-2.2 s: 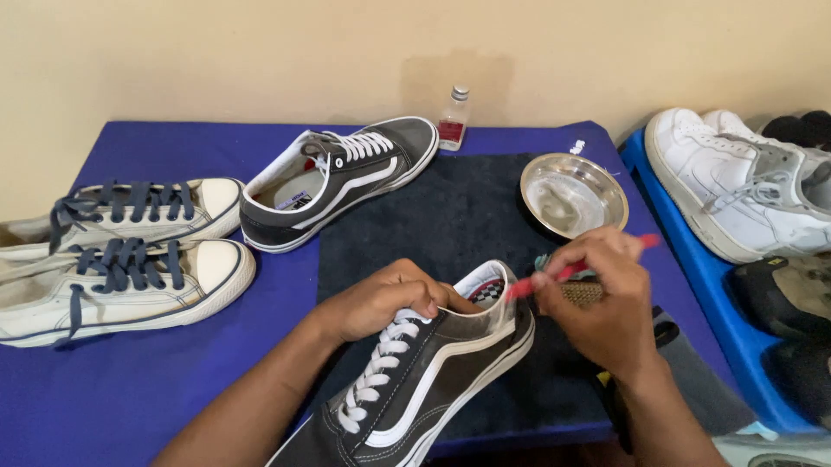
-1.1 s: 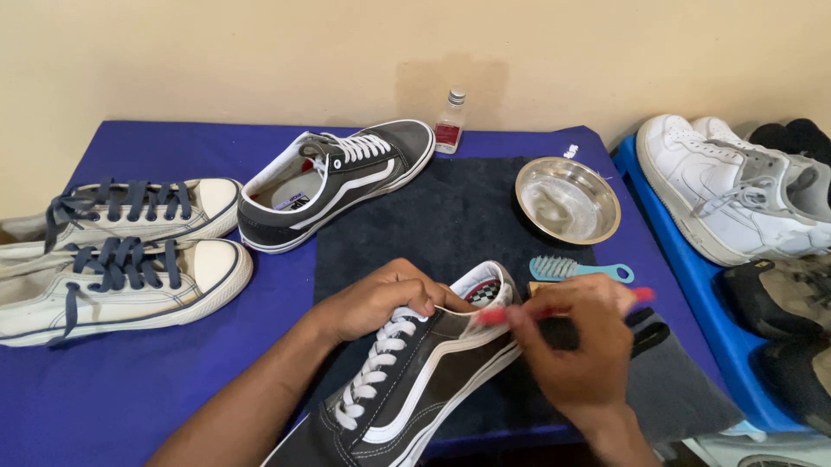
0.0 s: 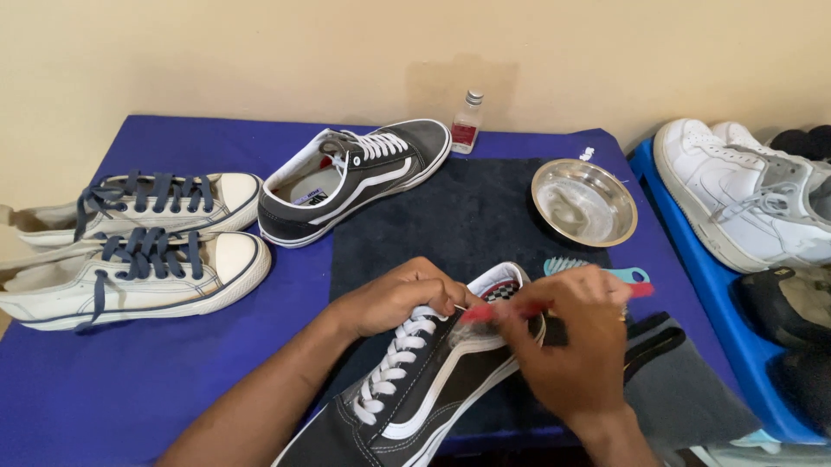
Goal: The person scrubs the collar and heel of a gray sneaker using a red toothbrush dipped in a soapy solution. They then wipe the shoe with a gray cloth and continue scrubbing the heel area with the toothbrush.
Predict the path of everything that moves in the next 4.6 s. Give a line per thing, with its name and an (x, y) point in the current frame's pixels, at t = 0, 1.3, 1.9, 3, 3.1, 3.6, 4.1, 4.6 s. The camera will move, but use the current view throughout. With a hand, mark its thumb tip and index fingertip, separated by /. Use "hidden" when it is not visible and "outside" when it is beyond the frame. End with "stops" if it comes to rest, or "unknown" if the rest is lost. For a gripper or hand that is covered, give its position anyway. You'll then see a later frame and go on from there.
gray sneaker with white stripe: (422, 376) (402, 384) (401, 388) (412, 382) (410, 383) (423, 381) stops
red toothbrush: (552, 302) (476, 353) (489, 343) (555, 319) (525, 331) (589, 319) (581, 313) (579, 303)
left hand: (447, 303)/(486, 313) (455, 306)/(484, 315) (459, 304)/(469, 329) (459, 304)/(495, 316) (456, 307)/(492, 312) (457, 302)/(484, 323) (450, 303)/(488, 314) (449, 308)/(490, 313)
right hand: (494, 306)/(514, 312) (414, 407)/(438, 401) (433, 378)/(453, 383) (513, 306)/(526, 312) (476, 332)/(493, 336) (553, 310)/(566, 316) (555, 301)/(564, 303) (552, 290)/(557, 296)

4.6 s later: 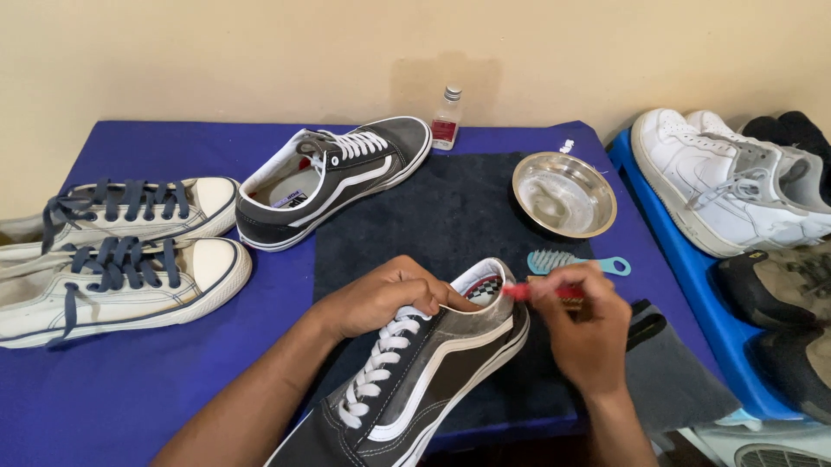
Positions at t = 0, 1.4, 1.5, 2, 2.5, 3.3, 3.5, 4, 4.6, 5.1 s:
red toothbrush: (561, 293) (560, 309) (561, 313) (575, 308) (545, 327) (575, 329) (533, 357) (535, 365) stops
gray cloth with black trim: (669, 372) (669, 372) (669, 372) (669, 372) (669, 372) (669, 372) (669, 372) (669, 372) (662, 387) (538, 257)
left hand: (433, 304)/(474, 308) (428, 304)/(428, 325) (433, 306)/(427, 327) (434, 304)/(472, 310) (435, 298)/(471, 313) (430, 302)/(422, 321) (422, 298)/(408, 315) (414, 294)/(407, 309) (424, 302)/(415, 319) (421, 300)/(426, 316)
right hand: (535, 281)/(540, 287) (524, 306)/(534, 311) (520, 311)/(535, 319) (529, 309)/(550, 318) (486, 335)/(508, 335) (558, 325)/(566, 321) (519, 366)/(506, 355) (540, 398)/(528, 374) (650, 403)/(618, 355) (542, 339)/(506, 292)

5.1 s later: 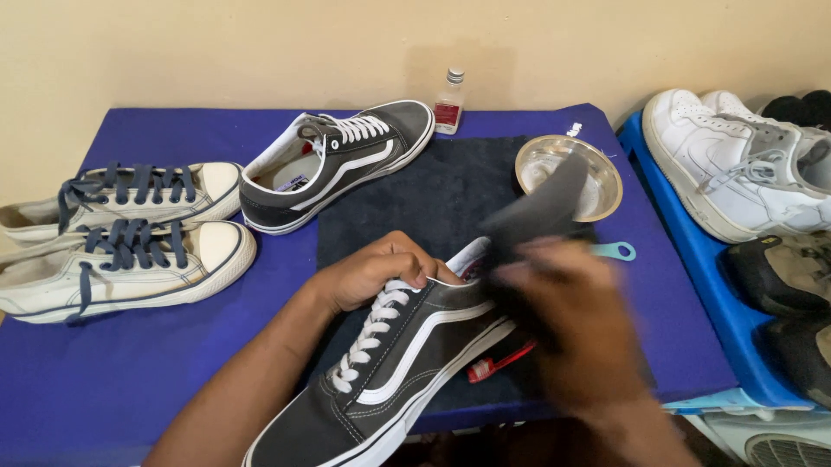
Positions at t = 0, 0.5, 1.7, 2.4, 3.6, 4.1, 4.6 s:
gray sneaker with white stripe: (392, 350) (386, 368) (378, 349) (396, 360) (379, 365) (391, 365) (393, 353)
gray cloth with black trim: (535, 240) (463, 263) (471, 292) (549, 235) (503, 297) (542, 279) (541, 300)
left hand: (419, 283)/(423, 298) (428, 286)/(395, 285) (425, 275)/(428, 283) (431, 281)/(432, 291) (435, 279)/(430, 293) (433, 279)/(430, 295) (423, 275)/(395, 281)
right hand: (539, 322)/(502, 275) (446, 293)/(456, 273) (460, 250)/(499, 298) (609, 203)/(581, 233) (438, 369)/(417, 339) (487, 325)/(472, 292) (547, 307)/(518, 271)

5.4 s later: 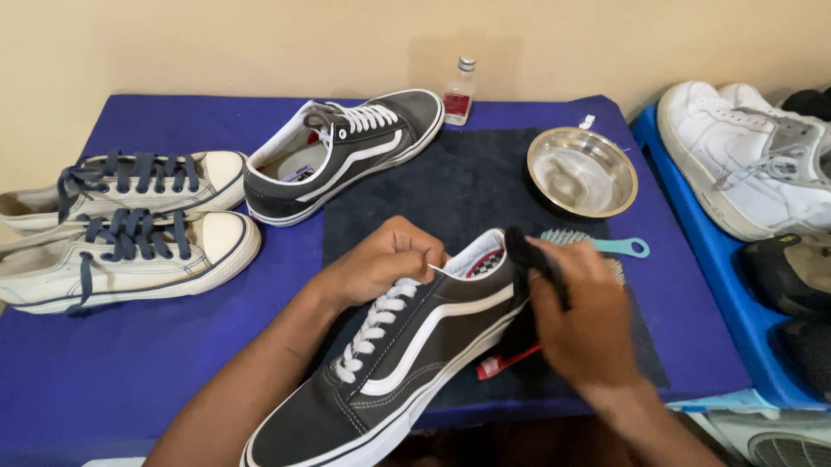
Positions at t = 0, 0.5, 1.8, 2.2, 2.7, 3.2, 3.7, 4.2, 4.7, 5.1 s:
gray sneaker with white stripe: (396, 348) (395, 347) (487, 279) (556, 218) (496, 241) (452, 259) (457, 239) (462, 229) (460, 238) (471, 238)
gray cloth with black trim: (535, 270) (536, 286) (767, 409) stops
dark navy towel mat: (461, 218) (461, 218) (461, 218) (488, 290) (485, 297) (580, 308) stops
left hand: (427, 274)/(404, 279) (426, 273)/(404, 281) (332, 138)/(412, 177) (448, 278)/(452, 269) (376, 319)/(328, 282) (323, 381)/(302, 312) (413, 206)/(412, 179) (410, 177)/(447, 183) (426, 194)/(448, 191) (433, 196)/(440, 220)
right hand: (537, 275)/(526, 240) (523, 300)/(510, 256) (576, 270)/(575, 272) (644, 246)/(622, 242) (594, 253)/(577, 252) (529, 264)/(521, 255) (546, 299)/(533, 256) (515, 314)/(527, 272) (564, 320)/(552, 303) (548, 341)/(527, 321)

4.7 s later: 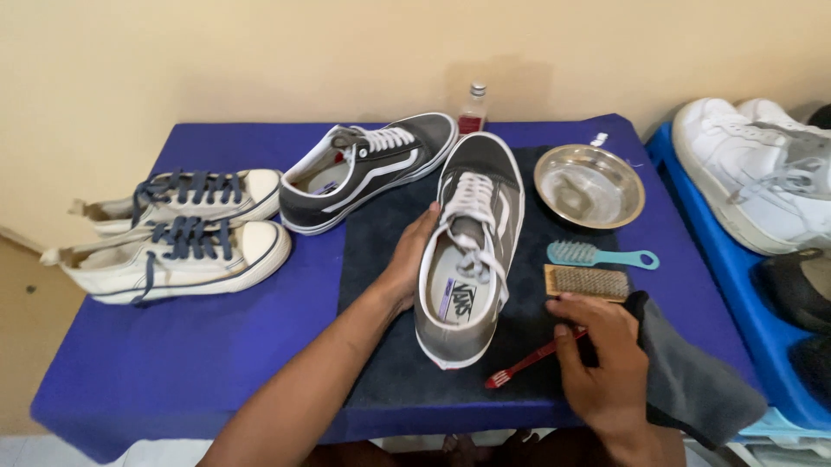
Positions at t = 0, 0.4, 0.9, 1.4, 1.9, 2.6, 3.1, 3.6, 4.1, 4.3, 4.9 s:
red toothbrush: (539, 354) (539, 354) (540, 347) (643, 214) (610, 219) (610, 221) (605, 236) (567, 316) (562, 315) stops
left hand: (438, 205)/(461, 204) (446, 209)/(454, 231) (498, 323)/(467, 305) (497, 354)/(494, 321) (488, 364)/(475, 338) (491, 361)/(490, 334) (457, 311)/(482, 302) (486, 350)/(518, 315) stops
right hand: (565, 324)/(553, 307) (554, 346)/(532, 326) (523, 374)/(522, 361) (637, 238)/(655, 224) (620, 234)/(611, 220) (625, 248)/(620, 220) (617, 263)/(613, 234) (587, 329)/(572, 313) (540, 319)/(565, 318) (533, 325)/(560, 321) (531, 324)/(553, 320)

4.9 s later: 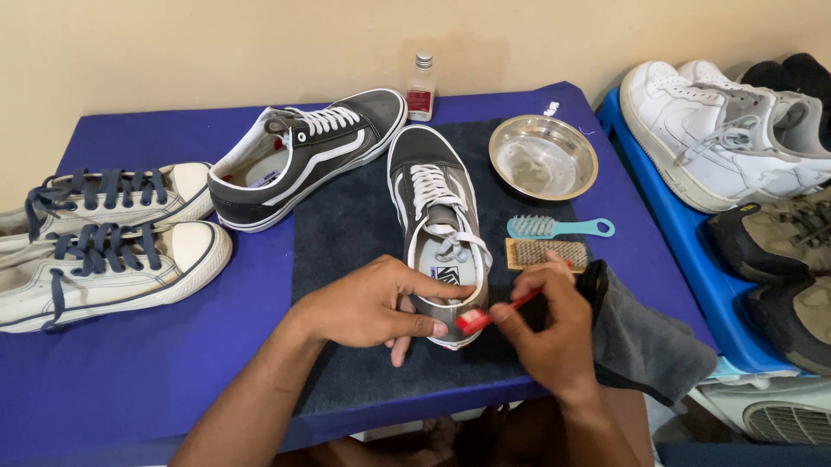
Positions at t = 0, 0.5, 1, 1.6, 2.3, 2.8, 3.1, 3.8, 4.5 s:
red toothbrush: (517, 302) (527, 300) (534, 293) (527, 294) (516, 317) (535, 309) (538, 310) (524, 303) (583, 196)
left hand: (445, 333)/(479, 296) (446, 331)/(480, 295) (446, 332)/(482, 297) (444, 333)/(481, 296) (446, 333)/(482, 297) (444, 335)/(480, 294) (444, 335)/(482, 295) (444, 333)/(481, 295) (423, 316)/(445, 287)
right hand: (494, 306)/(516, 299) (497, 301)/(525, 300) (517, 281)/(542, 287) (507, 291)/(525, 293) (481, 329)/(517, 315) (492, 313)/(536, 304) (496, 309)/(540, 310) (506, 297)/(523, 300) (593, 214)/(591, 181)

